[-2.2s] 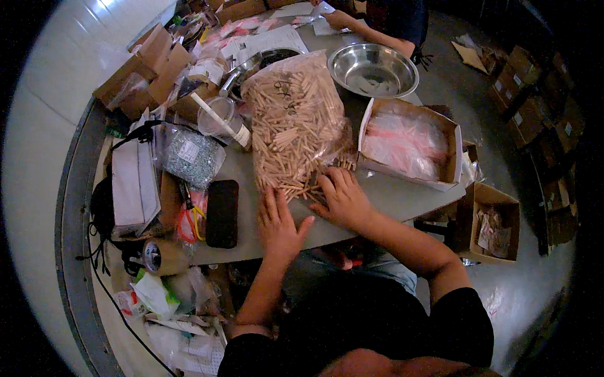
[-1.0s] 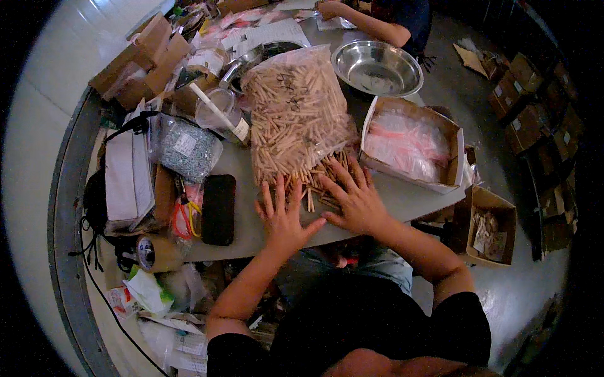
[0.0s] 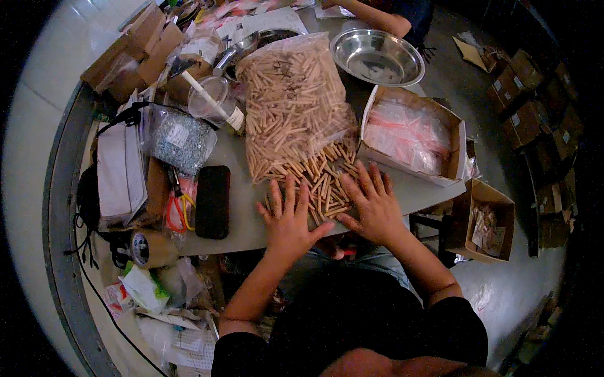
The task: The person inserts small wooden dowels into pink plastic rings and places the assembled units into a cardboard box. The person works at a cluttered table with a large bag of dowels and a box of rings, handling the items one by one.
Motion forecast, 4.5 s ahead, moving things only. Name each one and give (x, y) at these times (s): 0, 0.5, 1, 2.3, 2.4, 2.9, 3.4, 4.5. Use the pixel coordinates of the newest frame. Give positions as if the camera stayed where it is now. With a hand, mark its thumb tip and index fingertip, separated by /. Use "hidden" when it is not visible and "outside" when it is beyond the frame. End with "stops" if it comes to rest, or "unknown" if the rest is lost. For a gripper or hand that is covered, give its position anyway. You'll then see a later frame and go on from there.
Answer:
single wooden dowel: hidden hidden hidden (334, 243) (340, 244) (344, 254) (351, 257) (391, 193)
left hand: (330, 225)/(306, 185) (325, 229)/(280, 189) (320, 236)/(283, 194) (321, 252)/(320, 238) (328, 255)/(330, 242) (336, 265)/(339, 253) (337, 262)/(336, 252) (371, 140)/(377, 129)
right hand: (342, 215)/(349, 174) (342, 220)/(343, 179) (340, 217)/(340, 181) (342, 244)/(346, 236) (348, 243)/(354, 233) (356, 250)/(366, 241) (359, 260)/(373, 242) (396, 213)/(392, 205)

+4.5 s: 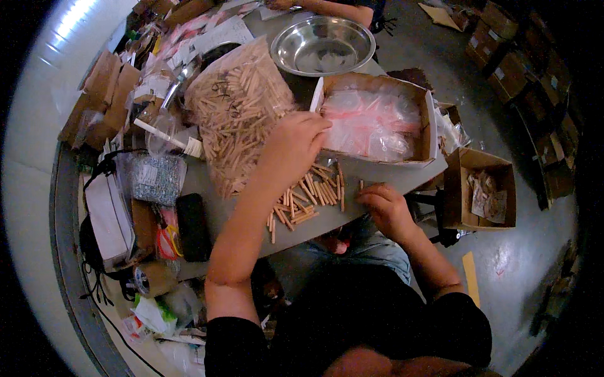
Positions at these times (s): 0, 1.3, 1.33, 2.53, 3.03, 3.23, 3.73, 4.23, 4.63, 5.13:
small bunch of wooden dowels: hidden (348, 198) (348, 198) (352, 195) (345, 192) (348, 189) (354, 192) (357, 210) (360, 213) (361, 221)
small clear zip bag: hidden hidden hidden (351, 106) (352, 108) (337, 122) (346, 252) (360, 240) (367, 242) (369, 238)
left hand: (322, 139)/(326, 126) (347, 110)/(345, 103) (346, 111)/(343, 104) (354, 106)/(351, 103) (357, 112)/(349, 110) (342, 131)/(338, 126) (362, 263)/(358, 257) (367, 234)/(369, 230) (370, 225)/(375, 227) (372, 221)/(376, 228)
right hand: (371, 205)/(364, 199) (361, 210)/(350, 202) (362, 210)/(352, 202) (372, 202)/(364, 195) (361, 196)/(353, 183) (359, 192)/(355, 183) (367, 198)/(360, 182) (371, 205)/(354, 198) (376, 209)/(361, 202) (375, 219)/(363, 216)

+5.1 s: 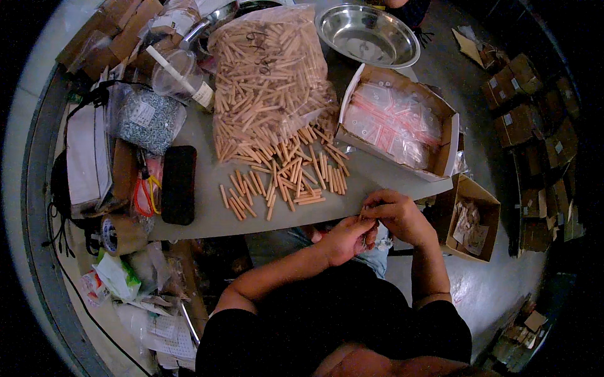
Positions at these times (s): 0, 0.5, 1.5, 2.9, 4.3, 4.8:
small bunch of wooden dowels: (363, 218) (362, 229) (360, 232) (359, 242) (369, 234) (397, 234)
small clear zip bag: (364, 236) (363, 233) (362, 234) (358, 244) (370, 236) (400, 234)
left hand: (371, 220)/(373, 228) (368, 234)/(362, 227) (370, 240)/(367, 229) (368, 258)/(367, 256) (367, 235)/(366, 230) (389, 230)/(388, 225)
right hand: (377, 219)/(367, 213) (372, 232)/(370, 222) (373, 236)/(368, 229) (416, 228)/(414, 218) (375, 243)/(379, 236) (397, 240)/(404, 233)

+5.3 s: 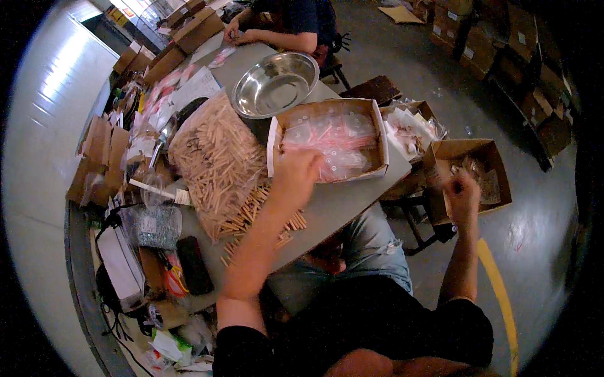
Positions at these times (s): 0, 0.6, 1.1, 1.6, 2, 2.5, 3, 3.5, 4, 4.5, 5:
small bunch of wooden dowels: hidden hidden (311, 209) (319, 209) (323, 210) (321, 231) (328, 258) (330, 256) (339, 261) (460, 171) hidden
small clear zip bag: hidden hidden (309, 120) (289, 150) (304, 265) (333, 261) (331, 262) (331, 255) (339, 261) (459, 169) hidden
left hand: (319, 163)/(318, 157) (320, 132)/(317, 128) (310, 123)/(310, 115) (287, 150)/(293, 143) (302, 265)/(305, 266) (347, 262)/(345, 262) (342, 262)/(349, 255) (333, 261)/(326, 249) (333, 258)/(329, 255) (297, 233)/(285, 208) (304, 234)/(294, 218)
right hand: (442, 186)/(451, 187) (362, 221)/(359, 212) (323, 221)/(316, 212) (328, 214)/(323, 193) (338, 217)/(329, 201) (336, 222)/(320, 223) (336, 263)/(319, 259) (338, 263)/(333, 255) (345, 263)/(348, 256) (458, 179)/(463, 176) (325, 242)/(322, 227)

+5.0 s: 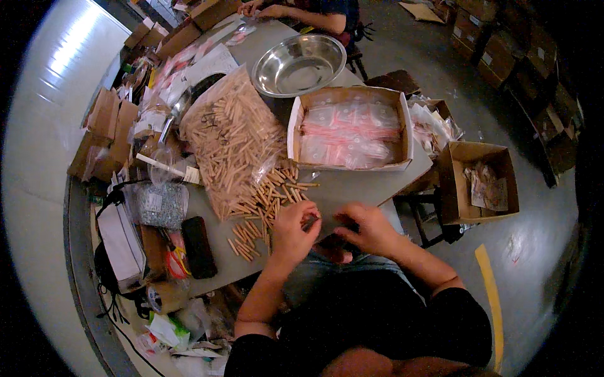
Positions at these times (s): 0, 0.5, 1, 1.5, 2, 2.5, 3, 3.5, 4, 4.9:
single wooden dowel: (310, 220) (331, 235) (387, 185) hidden hidden hidden hidden hidden hidden hidden
small clear zip bag: hidden hidden hidden hidden hidden hidden (357, 166) (308, 163) (329, 230) (334, 261)
left hand: (319, 222)/(311, 205) (334, 244)/(313, 215) (322, 222)/(316, 204) (361, 163)/(351, 151) (343, 148)/(338, 141) (354, 170)/(354, 158) (353, 176)/(351, 165) (316, 173)/(303, 149) (332, 243)/(326, 234) (332, 261)/(331, 258)
right hand: (341, 232)/(339, 217) (334, 246)/(331, 234) (390, 184)/(391, 178) (398, 190)/(398, 177) (325, 198)/(319, 185) (306, 196)/(308, 184) (341, 209)/(345, 187) (339, 209)/(339, 197) (364, 208)/(363, 202) (353, 208)/(341, 187)

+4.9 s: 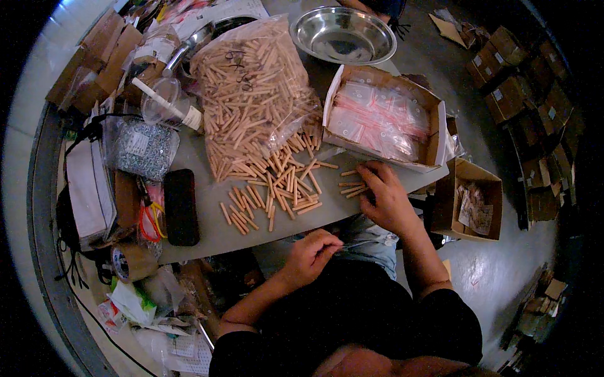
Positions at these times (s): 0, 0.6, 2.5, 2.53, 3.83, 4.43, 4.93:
small bunch of wooden dowels: (353, 188) (351, 190) (477, 197) (484, 198) hidden hidden hidden
small clear zip bag: (339, 248) (340, 246) (477, 195) (484, 196) hidden hidden hidden
small clear zip bag: hidden hidden hidden hidden (269, 242) (315, 248) (311, 250)
small bunch of wooden dowels: hidden hidden hidden hidden (304, 202) (316, 211) (317, 209)
left hand: (337, 247)/(336, 244) (347, 252)/(343, 251) (371, 154)/(375, 144) (371, 142)/(376, 131) (263, 231)/(260, 228) (320, 256)/(317, 257) (326, 254)/(322, 250)
right hand: (367, 196)/(362, 171) (369, 196)/(357, 180) (464, 208)/(470, 206) (478, 207)/(483, 205) (320, 209)/(310, 196) (330, 217)/(323, 200) (332, 216)/(326, 203)

